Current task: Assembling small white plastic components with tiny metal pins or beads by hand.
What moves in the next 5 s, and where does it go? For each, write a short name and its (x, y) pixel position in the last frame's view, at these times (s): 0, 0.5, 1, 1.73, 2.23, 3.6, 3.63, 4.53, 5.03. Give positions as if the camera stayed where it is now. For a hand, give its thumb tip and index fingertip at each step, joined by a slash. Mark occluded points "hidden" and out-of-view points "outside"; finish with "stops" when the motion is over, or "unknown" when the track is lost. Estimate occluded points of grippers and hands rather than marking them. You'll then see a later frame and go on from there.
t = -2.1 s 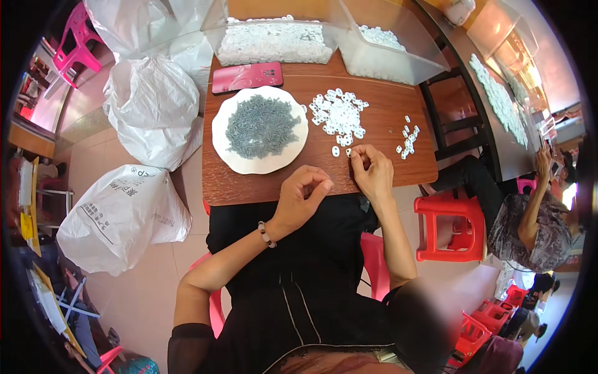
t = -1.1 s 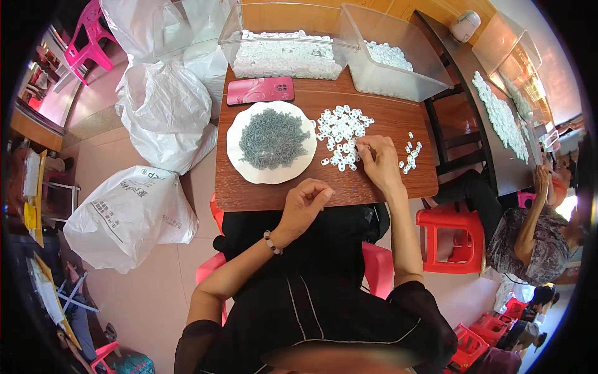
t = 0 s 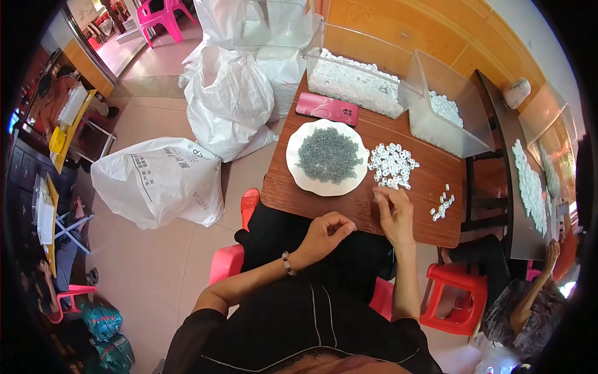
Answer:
small white plastic insert: hidden (376, 216) (354, 233) (348, 220) (351, 226) (372, 222) stops
left hand: (351, 228)/(352, 229) (351, 230)/(354, 233) (348, 229)/(356, 234) (345, 221)/(350, 225) (346, 225)/(349, 227) (364, 218)/(363, 222) (364, 218)/(363, 222) (362, 222)/(360, 223) (363, 213)/(363, 222)
right hand: (380, 198)/(379, 190) (372, 218)/(375, 211) (358, 233)/(357, 230) (355, 227)/(355, 218) (357, 232)/(355, 222) (374, 225)/(372, 228) (374, 225)/(373, 228) (369, 225)/(369, 230) (372, 221)/(370, 225)

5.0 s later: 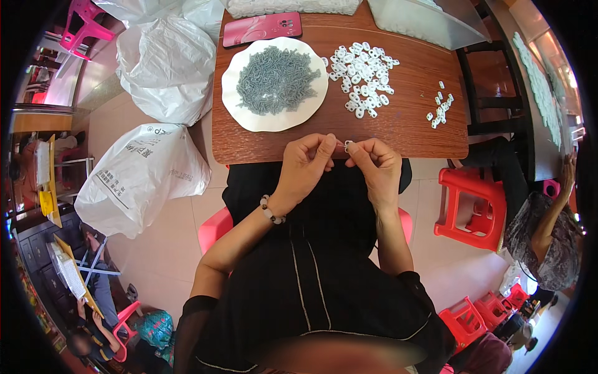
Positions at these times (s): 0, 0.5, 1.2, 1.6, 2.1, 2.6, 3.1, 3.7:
small white plastic insert: (348, 145) (346, 146) (345, 148) (346, 147) (356, 142) (392, 147) (389, 147) (398, 137)
tiny metal spring: (340, 145) (342, 146) (341, 148) (341, 147) (349, 143) (385, 146) (384, 146) hidden
left hand: (336, 140)/(341, 149) (336, 145)/(340, 145) (338, 146)/(339, 149) (338, 146)/(339, 149) (333, 139)/(339, 137) (369, 111)/(372, 98) (380, 105)/(382, 94) (385, 141)/(382, 135)
right hand: (352, 146)/(350, 151) (351, 147)/(350, 153) (349, 148)/(350, 156) (349, 147)/(349, 154) (360, 144)/(358, 150) (397, 149)/(393, 153) (394, 150)/(390, 154) (405, 139)/(396, 144)

